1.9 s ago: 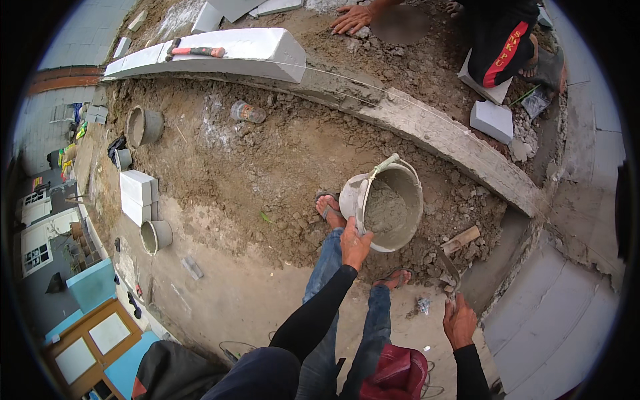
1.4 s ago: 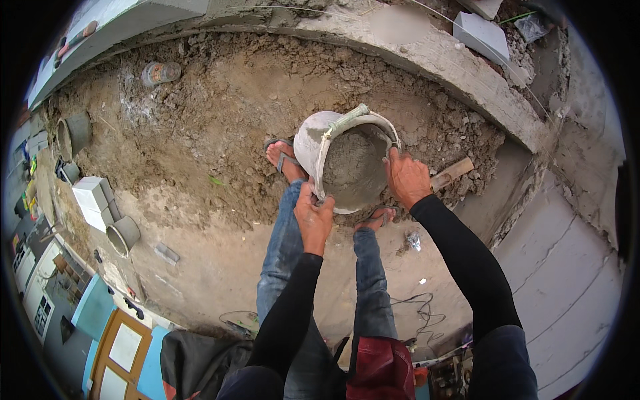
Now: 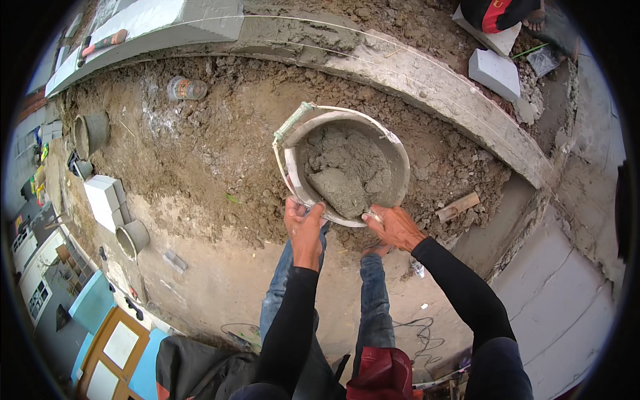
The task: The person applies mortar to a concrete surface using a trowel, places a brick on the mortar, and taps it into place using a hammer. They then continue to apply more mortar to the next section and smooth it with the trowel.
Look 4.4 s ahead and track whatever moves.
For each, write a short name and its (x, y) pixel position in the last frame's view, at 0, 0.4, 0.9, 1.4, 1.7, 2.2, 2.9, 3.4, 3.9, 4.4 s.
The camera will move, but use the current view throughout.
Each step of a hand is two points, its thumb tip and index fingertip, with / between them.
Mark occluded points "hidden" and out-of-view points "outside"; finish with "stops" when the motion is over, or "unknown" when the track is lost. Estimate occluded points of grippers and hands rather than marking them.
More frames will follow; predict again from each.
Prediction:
white mortar bucket: (345, 167) (342, 169) (345, 168) (346, 172) (347, 172) (330, 157) (325, 162) (327, 157) (313, 155) (320, 155)
wooden-handled trowel: (346, 197) (391, 152) (385, 47) (398, 117) (399, 97) (347, 146) (356, 181) (336, 191) (379, 163) (424, 60)
left hand: (321, 203)/(309, 194) (321, 204)/(311, 195) (323, 203)/(313, 189) (324, 207)/(313, 194) (326, 208)/(316, 196) (314, 202)/(302, 194) (309, 199)/(298, 191) (308, 195)/(297, 191) (296, 196)/(283, 188) (300, 195)/(288, 186)
right hand: (366, 219)/(376, 219) (413, 183)/(421, 188) (409, 78)/(417, 70) (416, 152)/(423, 148) (415, 127)/(424, 128) (378, 180)/(378, 164) (367, 190)/(376, 188) (341, 199)/(351, 197) (406, 186)/(413, 196) (441, 95)/(448, 90)

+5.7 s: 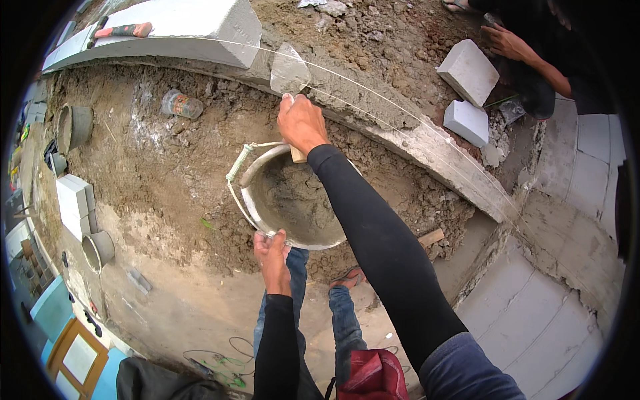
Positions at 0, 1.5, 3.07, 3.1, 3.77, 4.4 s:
white mortar bucket: (292, 198) (309, 195) (322, 204) (322, 201) (304, 192) (308, 190)
wooden-handled trowel: (290, 78) (417, 174) (325, 222) (324, 221) (366, 215) (425, 130)
left hand: (282, 231)/(272, 226) (298, 239)/(278, 225) (302, 243)/(289, 223) (300, 242)/(287, 223) (286, 232)/(276, 219) (286, 230)/(275, 217)
right hand: (288, 95)/(293, 108) (425, 210)/(433, 211) (334, 232)/(338, 228) (332, 232)/(337, 228) (383, 240)/(381, 247) (438, 167)/(444, 162)

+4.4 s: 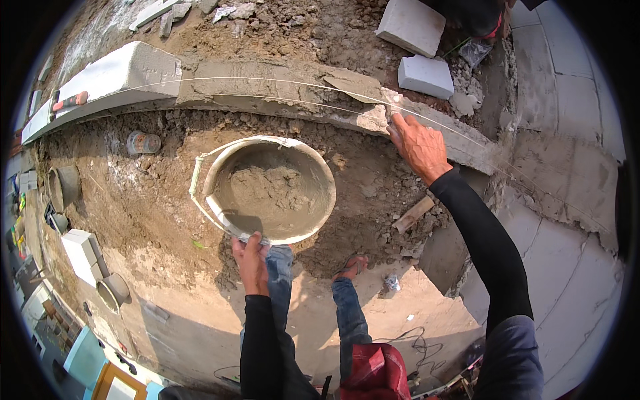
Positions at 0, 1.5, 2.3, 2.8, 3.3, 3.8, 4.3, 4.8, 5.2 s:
white mortar bucket: (270, 190) (321, 269) outside outside hidden hidden hidden outside (278, 380)
wooden-handled trowel: (368, 96) (323, 241) outside outside outside outside outside outside outside
left hand: (255, 234)/(245, 223) (282, 322)/(276, 301) outside unknown
right hand: (393, 131)/(400, 123) (356, 284)/(355, 265) outside/(337, 393) outside outside outside outside outside outside

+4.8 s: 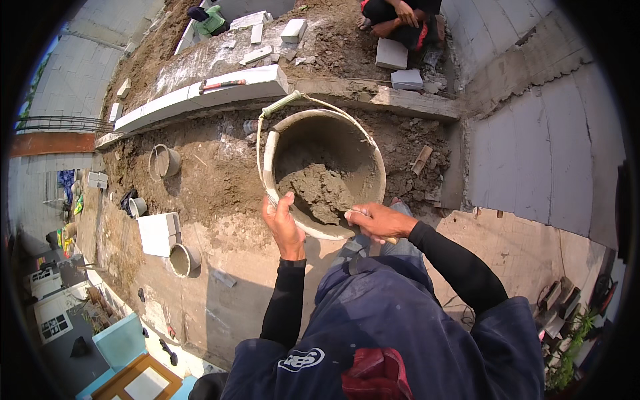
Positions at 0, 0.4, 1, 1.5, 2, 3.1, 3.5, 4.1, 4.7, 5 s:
white mortar bucket: (324, 172) (338, 188) (332, 200) (344, 191) (342, 184) (332, 210) (333, 204) (344, 192) (344, 203) (349, 197)
wooden-handled trowel: (332, 203) (376, 187) (393, 138) (390, 113) (383, 112) (395, 57) (379, 86) (383, 86) (358, 86) (354, 91)
left hand: (290, 194)/(284, 187) (315, 205)/(306, 197) (319, 219)/(301, 217) (330, 205)/(318, 203) (328, 197)/(317, 195) (320, 227)/(311, 227) (321, 220)/(310, 221) (330, 208)/(319, 207) (333, 221)/(324, 221) (336, 215)/(326, 214)
right hand: (348, 216)/(356, 229) (386, 204)/(396, 209) (404, 144)/(410, 148) (400, 111)/(406, 118) (394, 121)/(398, 121) (408, 66)/(413, 74) (382, 89)/(387, 88) (398, 90)/(400, 85) (364, 80)/(373, 88) (364, 88)/(375, 91)

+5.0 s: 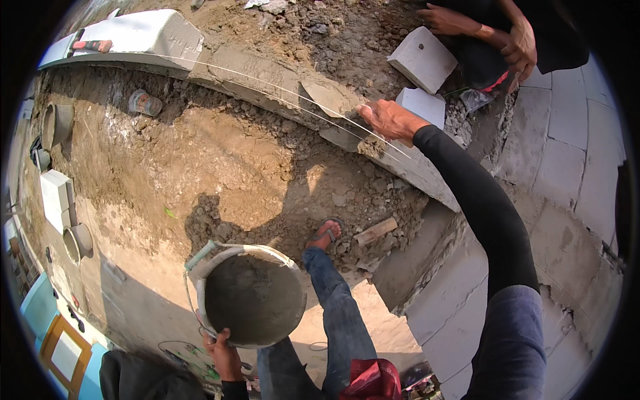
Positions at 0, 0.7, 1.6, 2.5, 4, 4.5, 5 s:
white mortar bucket: (251, 296) (219, 303) (221, 318) (242, 303) (196, 348) outside hidden
wooden-handled trowel: (336, 102) (355, 208) (307, 124) (355, 159) (295, 382) outside outside
left hand: (225, 332)/(213, 317) (197, 338)/(185, 322) (204, 354)/(195, 342) (216, 337)/(208, 326) (176, 375)/(129, 346) unknown
right hand: (359, 110)/(374, 120) (363, 238)/(359, 244) (307, 154)/(316, 157) (361, 189)/(368, 182) outside/(314, 399) outside outside

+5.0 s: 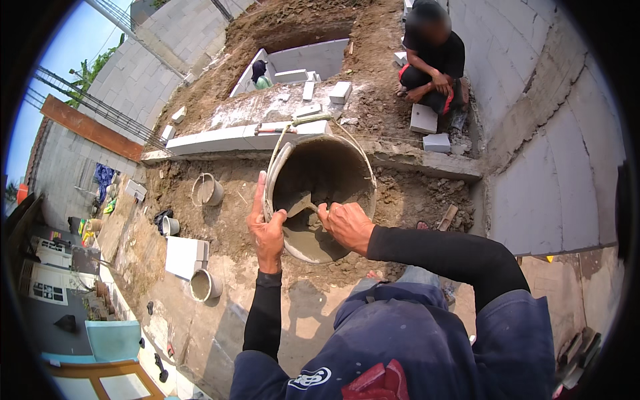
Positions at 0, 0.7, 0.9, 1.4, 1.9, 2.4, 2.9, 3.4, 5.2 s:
white mortar bucket: (320, 197) (299, 206) (304, 202) (311, 197) (314, 195) (307, 196) (337, 203) (292, 194) (355, 191)
wooden-handled trowel: (303, 205) (289, 201) (293, 227) (317, 213) (319, 189) (322, 168) (334, 241) (290, 207) (377, 230)
left hand: (280, 213)/(264, 175) (256, 218)/(241, 182) (261, 217)/(247, 182) (275, 218)/(253, 181) (284, 216)/(270, 187) (289, 219)/(271, 192) (312, 222)/(313, 185) (259, 226)/(210, 200) (345, 215)/(341, 191)
right hand: (335, 221)/(338, 216) (318, 222)/(323, 215) (326, 238)/(323, 228) (352, 226)/(350, 218) (341, 208)/(347, 202) (335, 190)/(339, 186) (341, 241)/(357, 250) (320, 230)/(329, 223) (385, 227)/(396, 237)

